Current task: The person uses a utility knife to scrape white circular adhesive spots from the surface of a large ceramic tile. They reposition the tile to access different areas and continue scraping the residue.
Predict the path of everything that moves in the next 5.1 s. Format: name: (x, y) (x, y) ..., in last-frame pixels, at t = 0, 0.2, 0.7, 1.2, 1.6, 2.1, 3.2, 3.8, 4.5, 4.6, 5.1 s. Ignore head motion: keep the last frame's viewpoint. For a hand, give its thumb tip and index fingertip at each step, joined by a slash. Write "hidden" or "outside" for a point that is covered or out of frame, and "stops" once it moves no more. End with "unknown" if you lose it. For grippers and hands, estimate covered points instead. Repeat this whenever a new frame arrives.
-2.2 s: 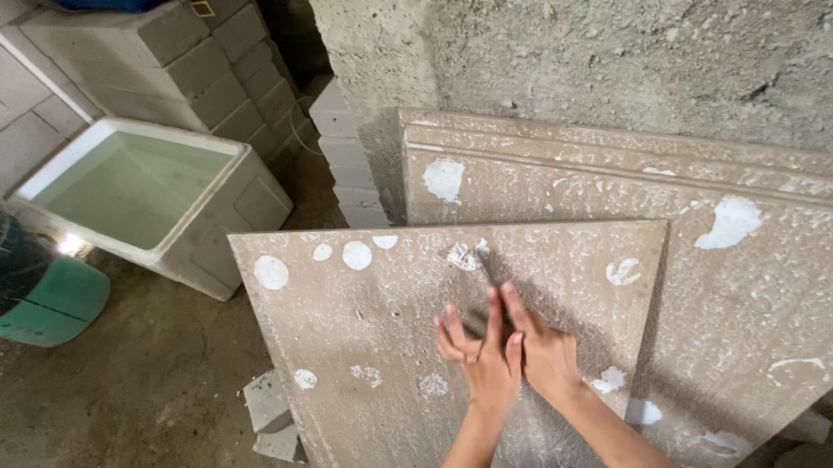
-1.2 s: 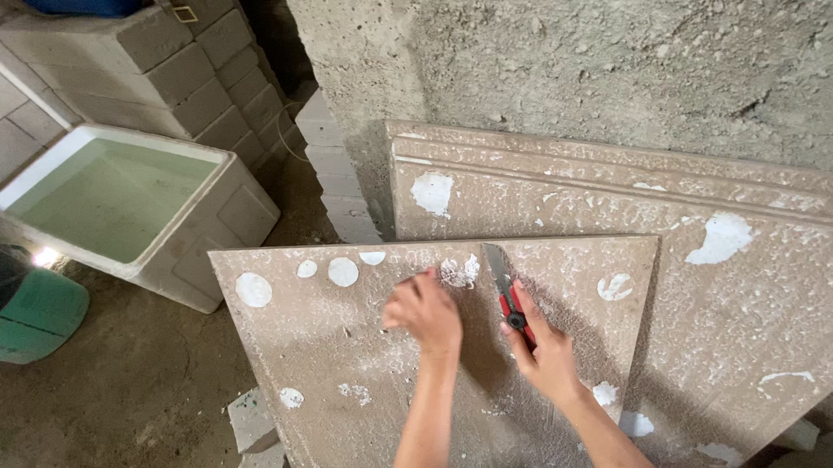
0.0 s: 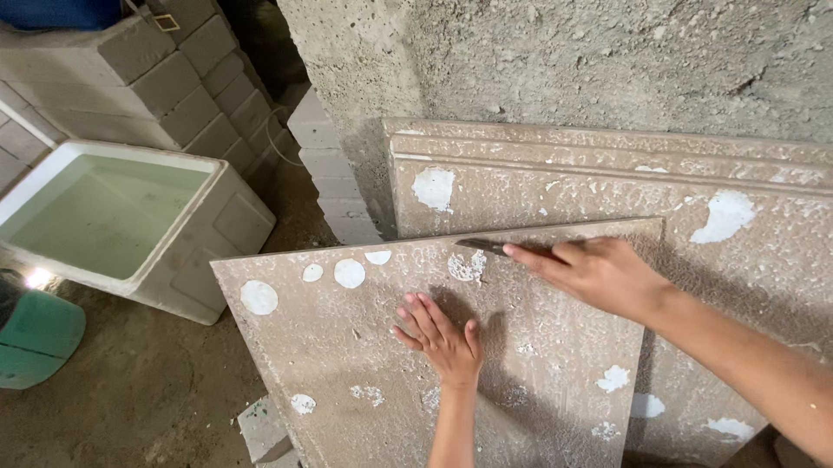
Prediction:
red and black utility knife: (518, 250) (515, 267) (514, 299) (519, 295) (508, 305) (499, 319) (489, 314) (494, 313) (503, 306) (511, 302) (495, 300)
left hand: (468, 322)/(421, 298) (461, 329)/(414, 304) (456, 323)/(417, 302) (455, 324)/(416, 302) (455, 326)/(416, 302) (457, 325)/(420, 300) (486, 303)/(408, 294) (487, 300)/(403, 299) (475, 307)/(395, 305) (475, 306)/(396, 305) (481, 308)/(389, 308)
right hand: (556, 259)/(503, 251) (561, 258)/(502, 261) (548, 281)/(492, 288) (528, 314)/(518, 288) (514, 321)/(519, 292) (501, 336)/(509, 308) (497, 340)/(497, 306) (492, 337)/(507, 304) (501, 327)/(517, 295) (505, 322)/(524, 291) (501, 312)/(506, 284)

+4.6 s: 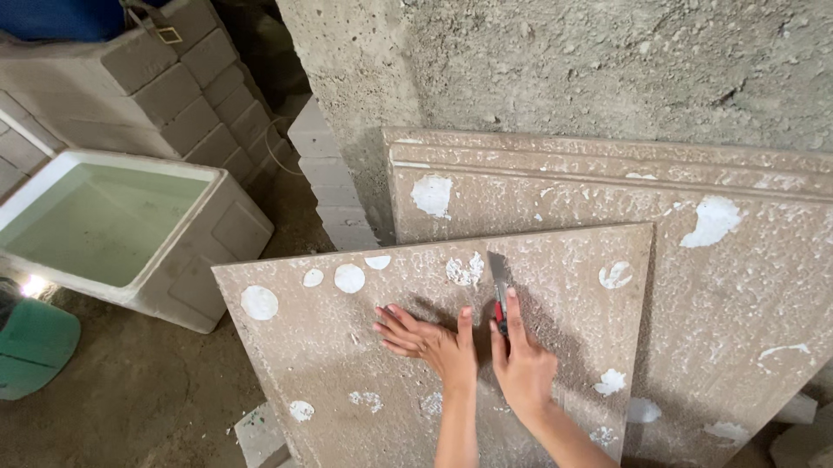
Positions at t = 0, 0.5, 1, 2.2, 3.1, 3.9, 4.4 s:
red and black utility knife: (502, 306) (487, 303) (488, 300) (518, 282) stops
left hand: (467, 309)/(389, 308) (473, 311)/(382, 312) (445, 308)/(382, 304) (462, 278)/(455, 269) (473, 294)/(448, 288) (479, 294)/(479, 293) (480, 279)/(476, 274)
right hand: (497, 325)/(515, 294) (493, 315)/(497, 287) (498, 319)/(492, 288) (518, 295)/(526, 264) stops

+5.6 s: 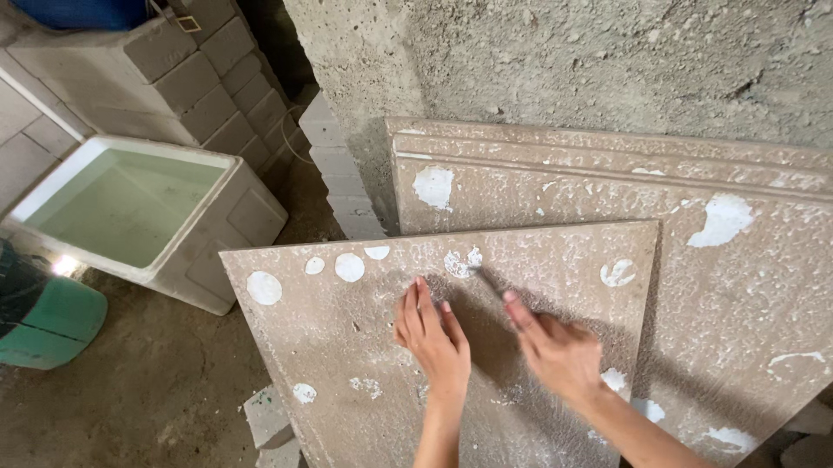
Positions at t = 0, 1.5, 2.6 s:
red and black utility knife: (509, 304) (504, 307) (542, 300)
left hand: (441, 304)/(418, 278) (472, 308)/(426, 275) (499, 280)/(463, 235)
right hand: (519, 325)/(514, 297) (509, 322)/(507, 291) (531, 306)/(554, 283)

